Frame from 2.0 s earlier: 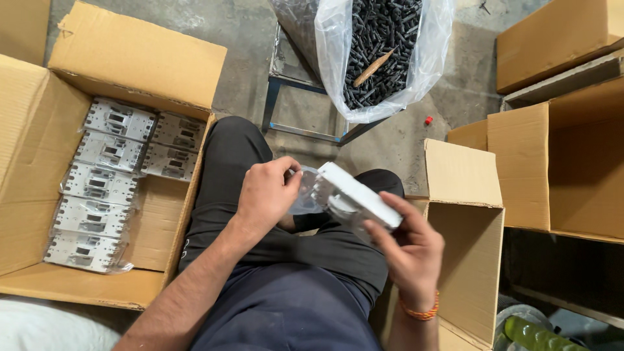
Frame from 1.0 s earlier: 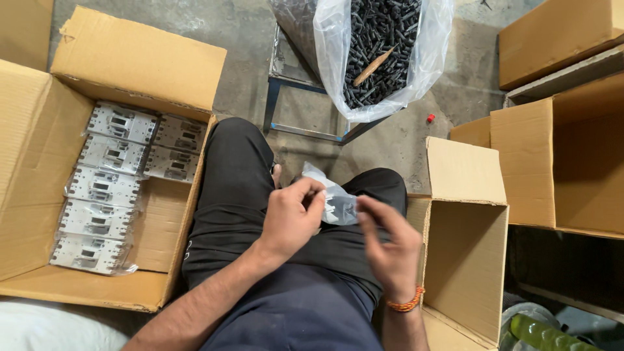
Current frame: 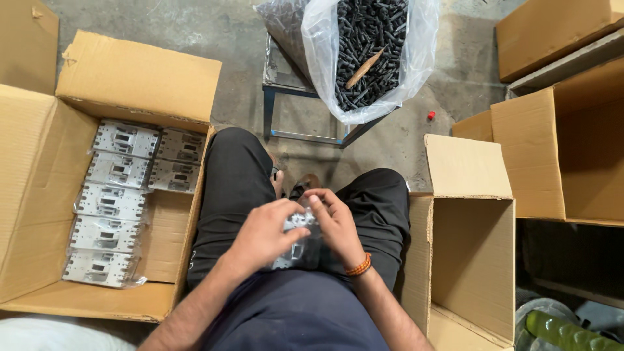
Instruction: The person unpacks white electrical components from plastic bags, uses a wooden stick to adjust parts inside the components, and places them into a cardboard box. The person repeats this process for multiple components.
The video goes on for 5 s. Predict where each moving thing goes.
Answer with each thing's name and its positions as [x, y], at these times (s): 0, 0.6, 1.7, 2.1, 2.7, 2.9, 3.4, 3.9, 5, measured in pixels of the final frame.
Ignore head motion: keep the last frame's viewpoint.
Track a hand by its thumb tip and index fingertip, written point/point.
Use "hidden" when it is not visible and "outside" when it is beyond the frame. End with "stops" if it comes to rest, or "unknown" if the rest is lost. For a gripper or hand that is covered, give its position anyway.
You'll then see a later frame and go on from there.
white electrical component in clear plastic bag: [295, 240] [309, 231] [414, 250] [415, 246] [410, 230] [412, 221] hidden hidden hidden
white electrical component in clear plastic bag: [174, 176] [174, 176] [174, 176] [174, 176] [174, 176] [174, 176] [174, 176] [174, 176] [297, 198]
right hand: [311, 202]/[308, 190] [328, 234]/[330, 212] [425, 244]/[426, 248] [397, 246]/[426, 246] [398, 245]/[409, 242] [406, 243]/[413, 233] [461, 195]/[460, 192] [307, 200]/[300, 201] [316, 203]/[310, 184]

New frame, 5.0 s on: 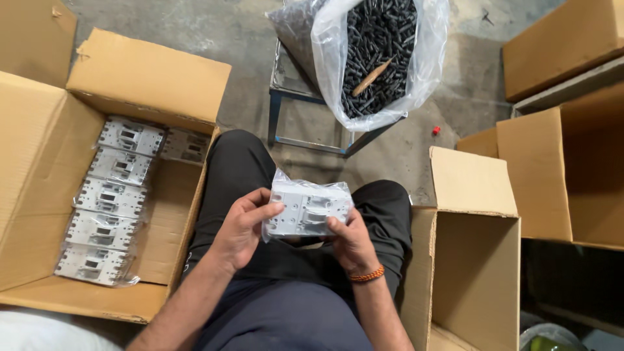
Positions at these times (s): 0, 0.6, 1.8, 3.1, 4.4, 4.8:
white electrical component in clear plastic bag: [309, 211] [302, 204] [301, 216] [337, 219] [253, 203] [265, 203]
left hand: [280, 205]/[282, 197] [281, 194]/[287, 183] [280, 189]/[292, 182] [250, 174]/[251, 178] [247, 198]/[277, 183] [264, 195]/[286, 191]
right hand: [327, 217]/[322, 197] [361, 224]/[360, 221] [348, 231]/[342, 209] [366, 234]/[363, 217] [312, 219]/[306, 209] [351, 117]/[357, 106]

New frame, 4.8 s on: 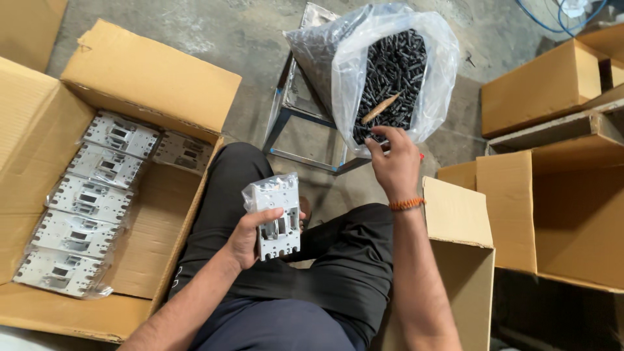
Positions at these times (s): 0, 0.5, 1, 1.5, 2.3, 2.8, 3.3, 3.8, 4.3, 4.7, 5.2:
pointed wooden stick tool: [380, 108] [380, 108] [380, 108] [380, 108] [380, 108] [380, 108] [393, 96] [353, 218] [332, 231] [316, 239] [321, 234]
small black plastic pin: hidden hidden [358, 182] [308, 228] [296, 232] hidden hidden hidden hidden hidden hidden
right hand: [367, 141]/[373, 131] [367, 131]/[371, 129] [367, 171]/[365, 176] [318, 228]/[316, 224] [301, 234]/[303, 230] [376, 123]/[382, 125] [377, 109]/[385, 109] [361, 216]/[363, 208] [338, 229]/[340, 223] [318, 243]/[317, 229] [323, 236]/[325, 226]

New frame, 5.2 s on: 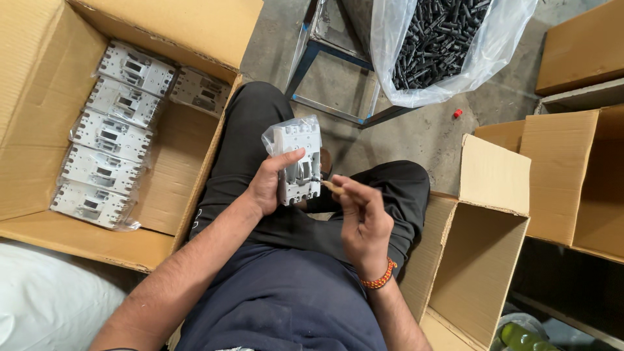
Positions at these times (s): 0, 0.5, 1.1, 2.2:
white electrical component in clear plastic bag: [297, 164] [304, 164] [317, 170] [293, 158]
pointed wooden stick tool: [341, 190] [338, 200] [341, 212] [424, 40]
left hand: [300, 151]/[314, 150] [311, 175]/[315, 158] [313, 194]/[322, 164] [293, 159]/[318, 152]
right hand: [344, 192]/[347, 182] [339, 209]/[339, 192] [349, 210]/[338, 218] [384, 137]/[389, 121]

